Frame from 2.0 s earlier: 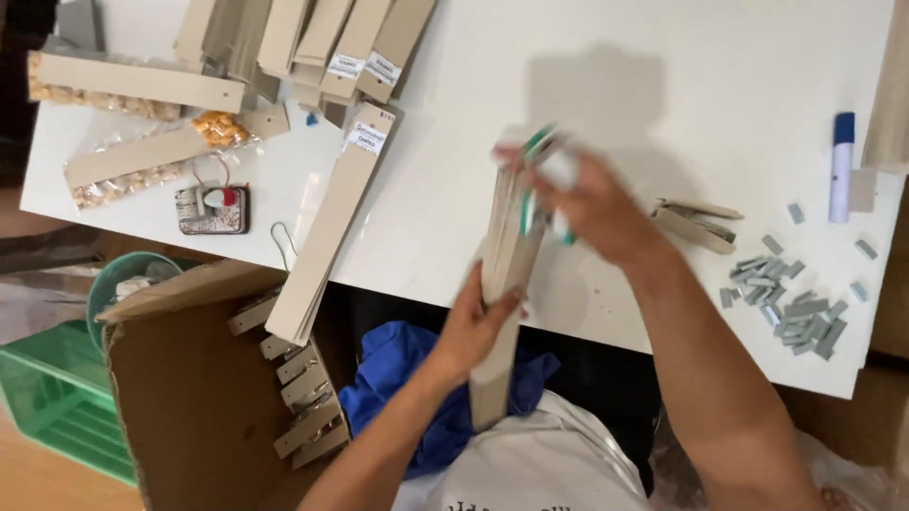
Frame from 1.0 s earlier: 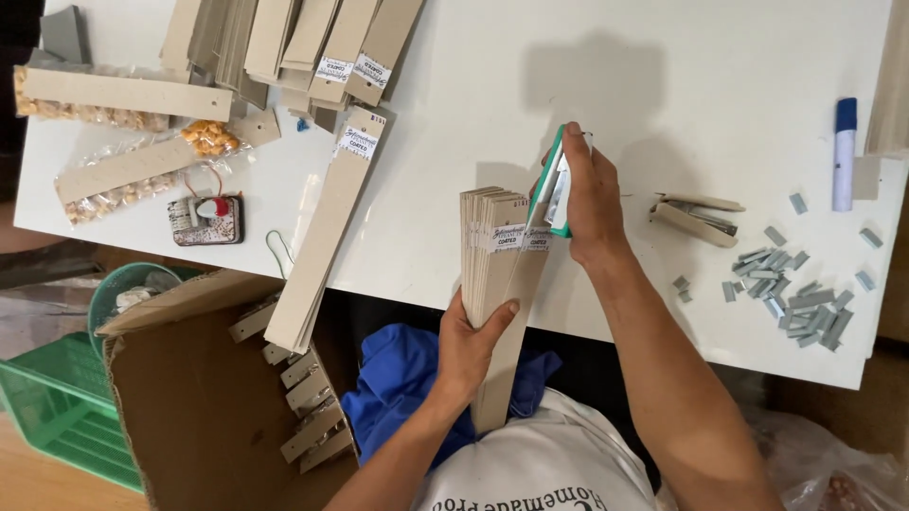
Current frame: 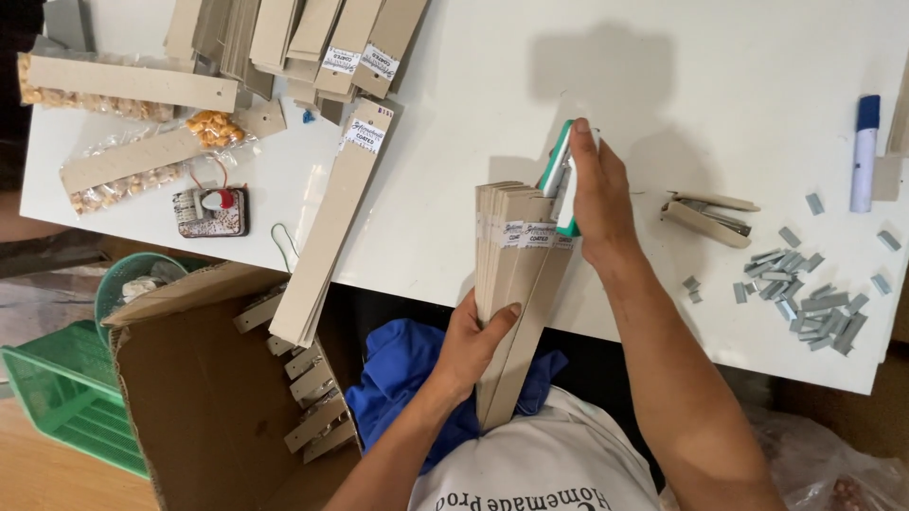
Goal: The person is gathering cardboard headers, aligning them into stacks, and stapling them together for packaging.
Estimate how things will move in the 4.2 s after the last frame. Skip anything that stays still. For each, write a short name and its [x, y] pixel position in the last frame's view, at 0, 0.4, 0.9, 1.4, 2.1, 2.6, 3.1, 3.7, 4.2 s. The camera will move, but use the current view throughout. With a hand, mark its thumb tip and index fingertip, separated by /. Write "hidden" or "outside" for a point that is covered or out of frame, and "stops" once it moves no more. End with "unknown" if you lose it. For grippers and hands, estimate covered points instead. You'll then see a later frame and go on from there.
green and white stapler: [565, 179] [568, 176] [565, 179] [549, 177] [545, 179] [537, 175] [530, 179] stops
left hand: [516, 303]/[516, 284] [519, 299]/[509, 274] [520, 305]/[509, 282] [517, 303]/[496, 278] [511, 304]/[497, 279] [512, 304]/[493, 280] [505, 308]/[489, 284] [503, 307]/[486, 284] [492, 306]/[488, 287]
right hand: [584, 126]/[558, 156] [584, 125]/[555, 158] [583, 127]/[560, 162] [572, 127]/[550, 152] [561, 120]/[540, 155] [556, 117]/[535, 148] [544, 120]/[527, 154] [533, 119]/[525, 160] [535, 111]/[543, 165]

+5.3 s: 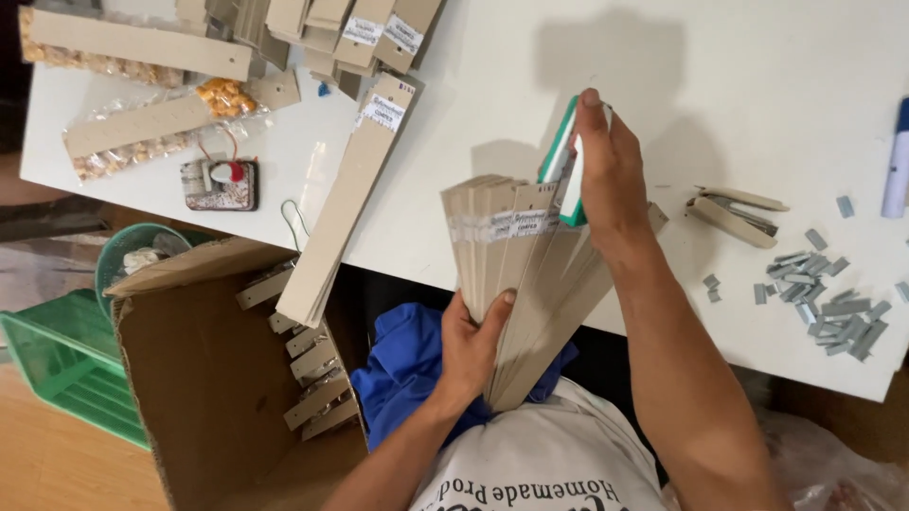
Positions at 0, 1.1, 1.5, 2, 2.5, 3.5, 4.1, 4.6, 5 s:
green and white stapler: [567, 160] [562, 157] [559, 161] [552, 162] [543, 166] [529, 164] [528, 159] [529, 157] [519, 160]
left hand: [509, 298]/[503, 275] [502, 297]/[505, 285] [505, 301]/[513, 294] [508, 299]/[511, 290] [509, 299]/[503, 279] [503, 295]/[495, 275] [495, 299]/[504, 291] [490, 301]/[505, 293] [500, 294]/[490, 273]
right hand: [588, 92]/[593, 154] [580, 90]/[584, 148] [571, 89]/[592, 153] [563, 89]/[589, 155] [555, 89]/[578, 156] [540, 92]/[552, 157] [535, 89]/[546, 150] [535, 84]/[563, 152] [527, 87]/[548, 153]

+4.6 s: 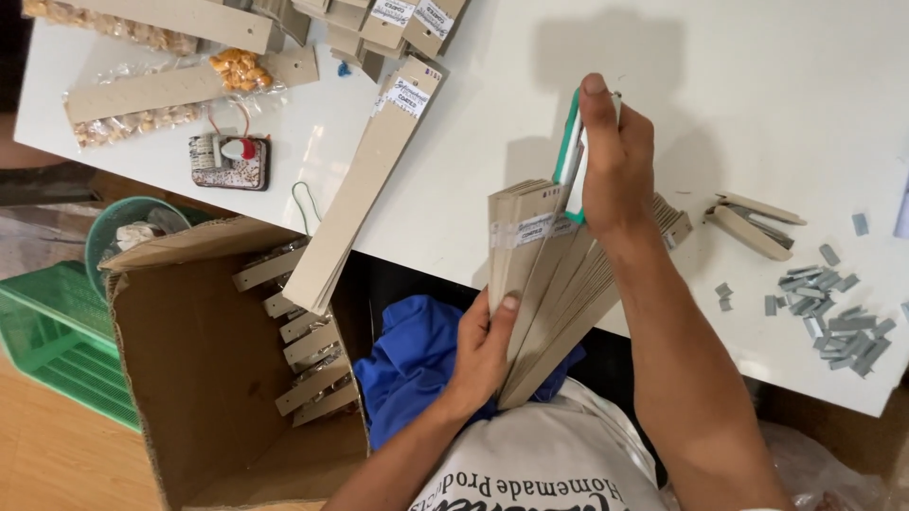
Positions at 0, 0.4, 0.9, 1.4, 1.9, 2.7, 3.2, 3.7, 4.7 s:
green and white stapler: [574, 156] [563, 158] [560, 159] [565, 156] [564, 154] [541, 159] [539, 152] [539, 154] [548, 151]
left hand: [511, 299]/[525, 292] [521, 293]/[509, 271] [517, 291]/[509, 273] [511, 290]/[509, 275] [504, 295]/[516, 291] [513, 290]/[509, 274] [501, 288]/[502, 278] [506, 292]/[504, 282] [497, 294]/[510, 300]
right hand: [589, 82]/[608, 153] [581, 84]/[593, 153] [580, 88]/[582, 151] [586, 91]/[582, 146] [582, 87]/[589, 147] [553, 84]/[563, 148] [549, 81]/[555, 136] [554, 80]/[557, 150] [559, 78]/[570, 142]

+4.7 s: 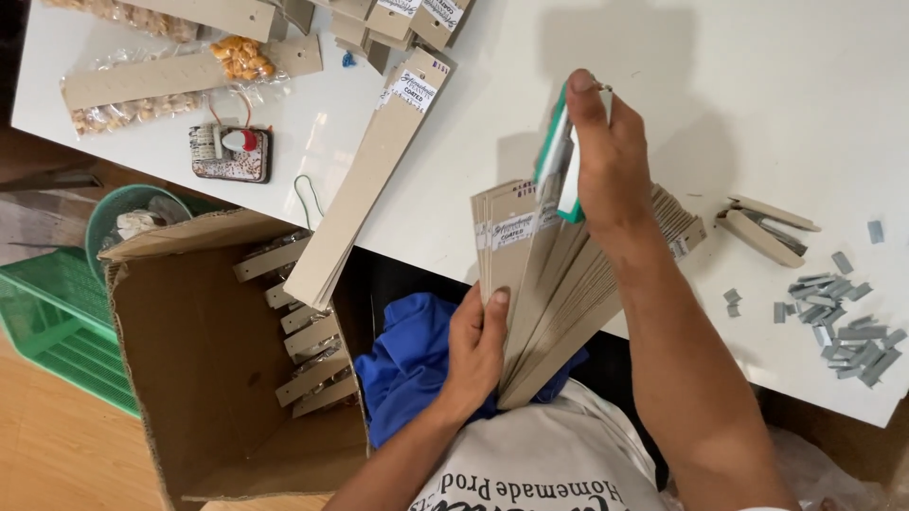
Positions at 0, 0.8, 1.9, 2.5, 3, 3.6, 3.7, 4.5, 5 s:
green and white stapler: [561, 152] [539, 152] [540, 153] [532, 156] [507, 159] [760, 192] [766, 285] [528, 355] [442, 291]
thick bunch of labeled cardboard strips: [548, 290] [541, 288] [548, 291] [548, 292] [549, 292] [549, 276] [549, 283] [490, 263] [407, 210]
left hand: [503, 295]/[516, 302] [503, 287]/[506, 267] [504, 290]/[516, 271] [514, 285]/[512, 278] [510, 285]/[505, 318] [507, 281]/[506, 264] [510, 294]/[495, 261] [484, 339]/[464, 268] [375, 262]/[345, 230]
right hand: [576, 76]/[584, 142] [552, 78]/[536, 129] [551, 75]/[571, 145] [541, 80]/[551, 140] [514, 78]/[522, 143] [844, 166]/[772, 136] [836, 253]/[766, 242] [511, 314]/[516, 287] [399, 249]/[429, 235]

